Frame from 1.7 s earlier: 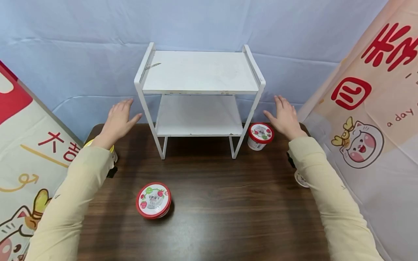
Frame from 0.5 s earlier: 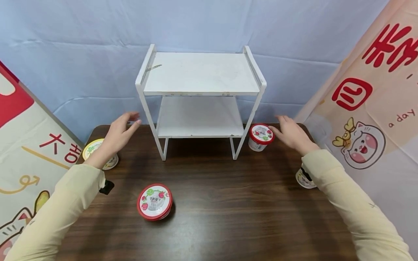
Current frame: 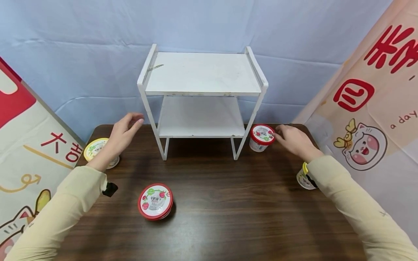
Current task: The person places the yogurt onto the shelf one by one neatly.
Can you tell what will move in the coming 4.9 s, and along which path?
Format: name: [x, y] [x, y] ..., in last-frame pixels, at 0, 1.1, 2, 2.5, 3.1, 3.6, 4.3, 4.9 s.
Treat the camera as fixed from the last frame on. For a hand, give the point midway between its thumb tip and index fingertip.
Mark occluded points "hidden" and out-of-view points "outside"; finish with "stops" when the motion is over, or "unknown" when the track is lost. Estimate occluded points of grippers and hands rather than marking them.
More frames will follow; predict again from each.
right hand: [280, 132] [287, 146] [301, 150] [310, 150] [319, 153] [327, 159] [332, 167] [331, 173]

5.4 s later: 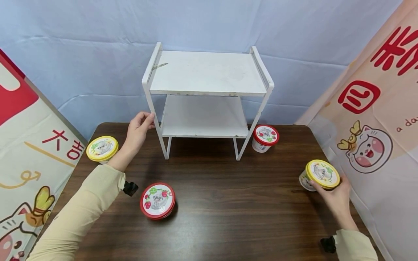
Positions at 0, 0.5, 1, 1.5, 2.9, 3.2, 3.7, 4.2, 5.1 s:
yogurt cup with yellow lid: [319, 175] [319, 176] [319, 176] [318, 176] [317, 173] [315, 172] [307, 171] [302, 169] [289, 168]
right hand: [328, 178] [329, 178] [327, 178] [325, 178] [324, 177] [321, 176] [313, 174] [307, 172] [296, 171]

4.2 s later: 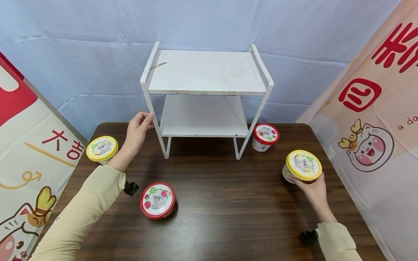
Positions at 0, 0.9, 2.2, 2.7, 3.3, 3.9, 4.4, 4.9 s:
yogurt cup with yellow lid: [302, 168] [290, 167] [276, 168] [269, 167] [261, 168] [252, 165] [246, 163] [242, 160]
right hand: [308, 171] [296, 170] [283, 172] [276, 171] [267, 171] [259, 168] [253, 165] [249, 161]

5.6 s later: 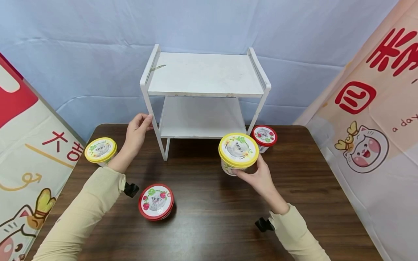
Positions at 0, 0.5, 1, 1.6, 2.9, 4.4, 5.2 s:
yogurt cup with yellow lid: [238, 155] [238, 152] [237, 148] [235, 142] [226, 126] [216, 102] [210, 89]
right hand: [245, 158] [245, 155] [243, 152] [242, 147] [233, 131] [224, 109] [217, 95]

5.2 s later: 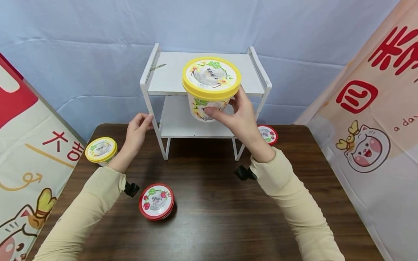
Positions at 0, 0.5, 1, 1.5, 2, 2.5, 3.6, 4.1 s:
yogurt cup with yellow lid: [210, 89] [205, 80] [199, 73] [198, 67] [194, 62] [187, 59] [176, 55] [176, 56]
right hand: [217, 95] [212, 85] [207, 79] [205, 73] [201, 68] [194, 64] [183, 57] [185, 56]

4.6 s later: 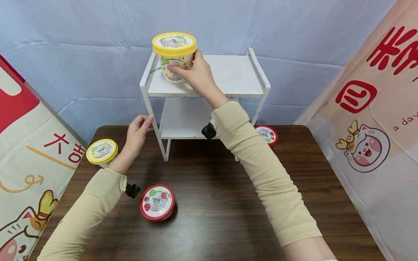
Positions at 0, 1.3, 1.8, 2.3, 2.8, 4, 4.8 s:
right hand: [184, 58] [195, 65] [197, 82] [203, 101] [205, 117] [214, 147] [221, 161]

